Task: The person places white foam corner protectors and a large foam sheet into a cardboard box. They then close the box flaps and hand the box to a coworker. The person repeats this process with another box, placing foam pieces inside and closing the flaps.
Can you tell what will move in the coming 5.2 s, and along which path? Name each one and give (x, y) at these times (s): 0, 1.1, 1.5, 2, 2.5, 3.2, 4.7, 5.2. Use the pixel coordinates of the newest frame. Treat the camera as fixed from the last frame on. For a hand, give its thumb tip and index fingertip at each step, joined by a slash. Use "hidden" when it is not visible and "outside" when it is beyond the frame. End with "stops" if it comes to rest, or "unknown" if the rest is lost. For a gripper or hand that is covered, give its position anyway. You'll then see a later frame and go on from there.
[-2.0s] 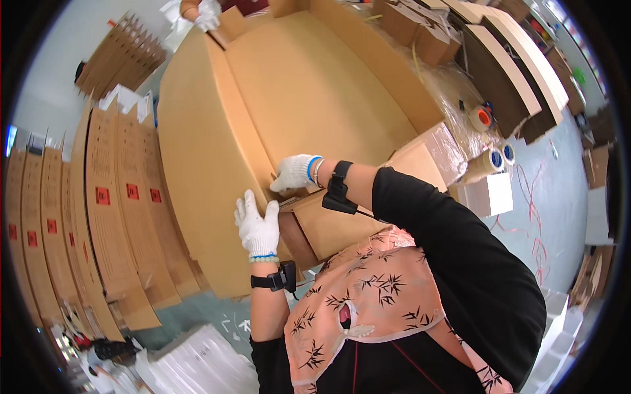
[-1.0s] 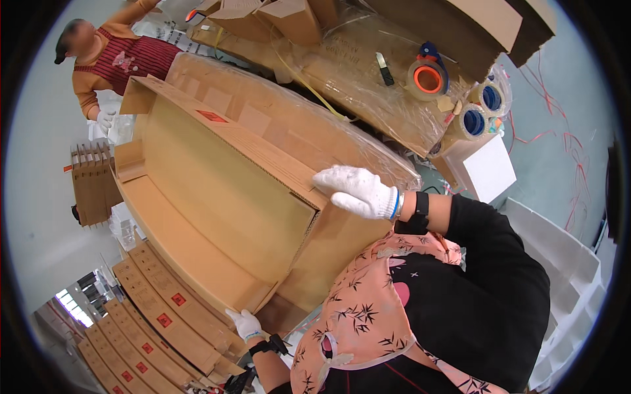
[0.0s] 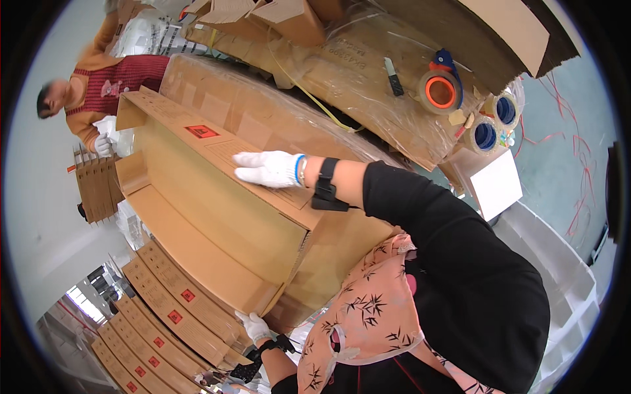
large cardboard box: (222, 207) (227, 195) stops
short cardboard insert: (483, 30) (463, 9) (465, 8) (230, 207) (223, 330) (261, 310) (274, 351) (274, 351)
left hand: (252, 314)/(234, 312) (249, 310)/(235, 307) (249, 308)/(235, 305) (220, 328)/(216, 311) (220, 322)/(224, 308) (259, 306)/(246, 304) (340, 311)/(318, 296) (374, 277)/(363, 261)
right hand: (239, 175)/(238, 161) (525, 63)/(533, 51) (533, 61)/(538, 48) (450, 233)/(448, 209) (282, 285)/(246, 294) (287, 257)/(277, 255) (543, 378)/(550, 365) unknown

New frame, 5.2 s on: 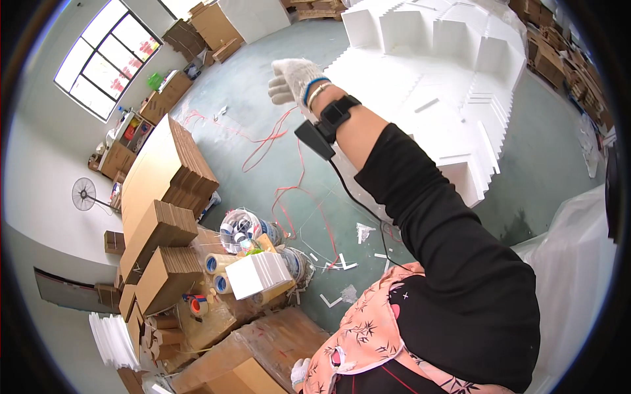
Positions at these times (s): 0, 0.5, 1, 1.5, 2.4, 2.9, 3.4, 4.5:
white foam corner protector: hidden (395, 25) (390, 24) (313, 31) outside outside outside outside
white foam corner protector: hidden (399, 19) (392, 19) (309, 18) outside outside outside outside
left hand: (307, 359)/(301, 361) (322, 338)/(319, 341) (315, 329)/(314, 330) (298, 344)/(297, 339) outside outside outside outside
right hand: (277, 64)/(275, 72) (393, 16)/(402, 12) (387, 21)/(399, 14) (347, 11)/(347, 11) outside outside outside outside

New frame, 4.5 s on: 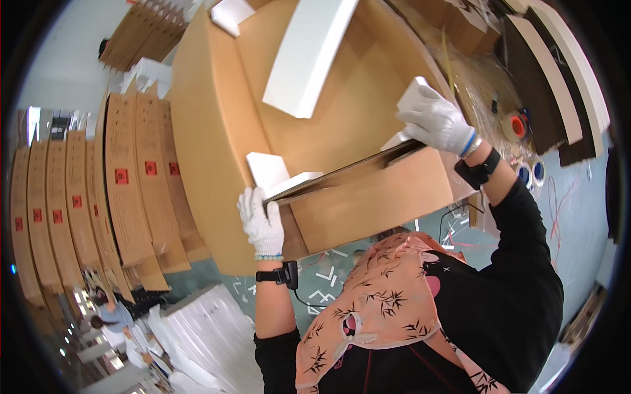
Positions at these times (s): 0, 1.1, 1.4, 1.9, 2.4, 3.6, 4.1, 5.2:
white foam corner protector: (409, 113) (373, 185) stops
small white foam pad: hidden (521, 227) (527, 229) (520, 161) (344, 141) (284, 163) hidden (308, 193)
small white foam pad: hidden hidden hidden (509, 266) (509, 266) (480, 213) (274, 182) (310, 198)
left hand: (272, 207)/(257, 194) (247, 218)/(232, 206) (258, 218)/(244, 205) (272, 216)/(261, 201) (275, 212)/(265, 199) (304, 164)/(306, 153) (281, 211)/(281, 197) (343, 240)/(323, 227)
right hand: (415, 134)/(409, 123) (504, 249)/(515, 242) (512, 251)/(523, 246) (533, 224)/(544, 214) (403, 150)/(393, 135) (498, 252)/(509, 241) (348, 170)/(340, 154) (576, 175)/(584, 182)

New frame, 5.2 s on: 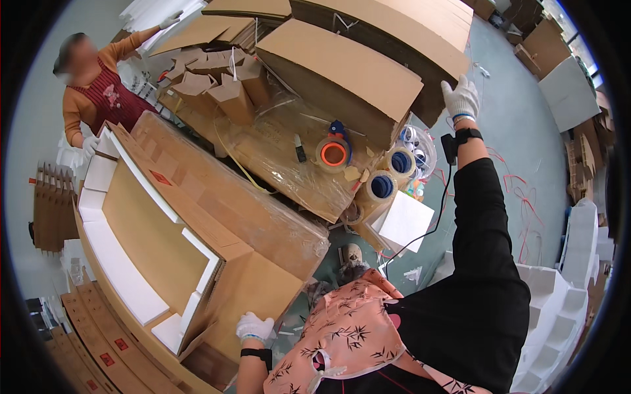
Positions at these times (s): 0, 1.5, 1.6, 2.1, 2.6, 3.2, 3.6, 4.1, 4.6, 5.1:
long cardboard strip: (394, 44) (205, 343) (193, 354) (138, 346) (177, 317) (190, 333) stops
left hand: (268, 320)/(249, 319) (154, 380)/(148, 357) (149, 381)/(143, 365) (144, 387)/(142, 377) (149, 333)/(159, 335) (200, 377)/(187, 378) unknown
right hand: (445, 83)/(460, 79) (357, 350)/(351, 333) (298, 366)/(297, 345) (191, 345)/(161, 302) (188, 250)/(159, 226) (215, 273)/(212, 266) (235, 309)/(214, 303) outside outside (179, 349)/(170, 337)

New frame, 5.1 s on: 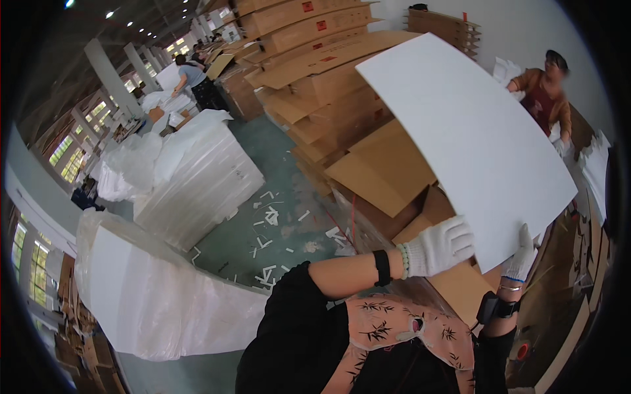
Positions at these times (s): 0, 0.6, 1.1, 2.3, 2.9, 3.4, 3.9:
large cardboard box: (434, 212) (434, 212) (494, 178) (512, 251) hidden hidden hidden
large white foam sheet: (473, 143) (515, 180) (504, 185) hidden hidden hidden hidden
left hand: (451, 258)/(464, 246) (441, 219)/(448, 200) (387, 255)/(388, 237) (419, 263)/(428, 258) outside outside outside
right hand: (525, 225)/(520, 215) (517, 240)/(520, 223) (483, 238)/(473, 224) outside outside (223, 389)/(224, 387) (233, 350)/(231, 344)

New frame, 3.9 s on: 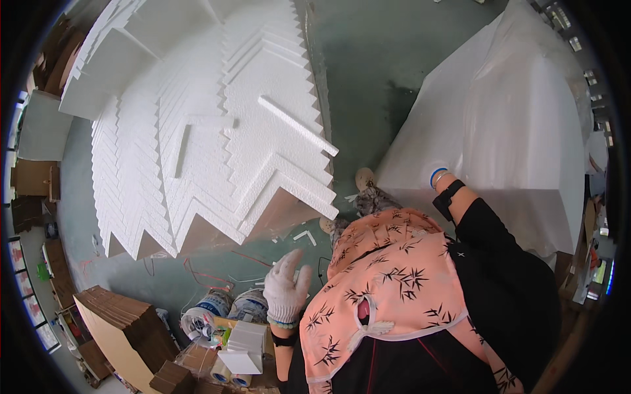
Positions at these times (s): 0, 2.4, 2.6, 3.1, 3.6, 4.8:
left hand: (305, 268)/(297, 253) (289, 6)/(277, 13) outside/(275, 1) (289, 9)/(278, 11) outside/(282, 5) outside
right hand: (423, 181)/(426, 177) outside outside outside outside outside

